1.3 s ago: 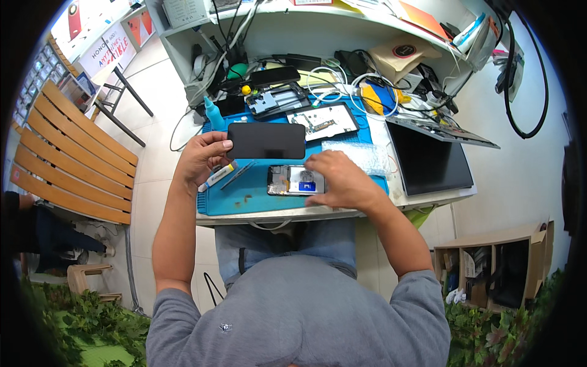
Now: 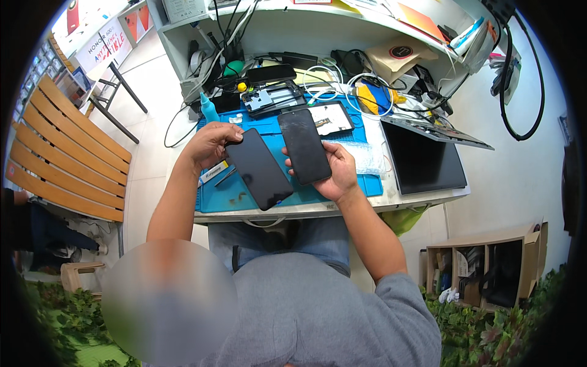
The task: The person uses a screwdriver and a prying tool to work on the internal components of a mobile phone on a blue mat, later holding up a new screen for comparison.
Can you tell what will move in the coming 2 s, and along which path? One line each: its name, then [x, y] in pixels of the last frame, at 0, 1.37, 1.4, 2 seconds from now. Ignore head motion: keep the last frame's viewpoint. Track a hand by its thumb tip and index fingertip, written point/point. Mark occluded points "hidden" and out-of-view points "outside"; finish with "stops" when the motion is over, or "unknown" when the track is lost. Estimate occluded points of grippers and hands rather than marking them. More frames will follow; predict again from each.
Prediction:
left hand: [237, 134]/[240, 133] [252, 134]/[253, 136] [251, 134]/[253, 136] [247, 135]/[255, 137]

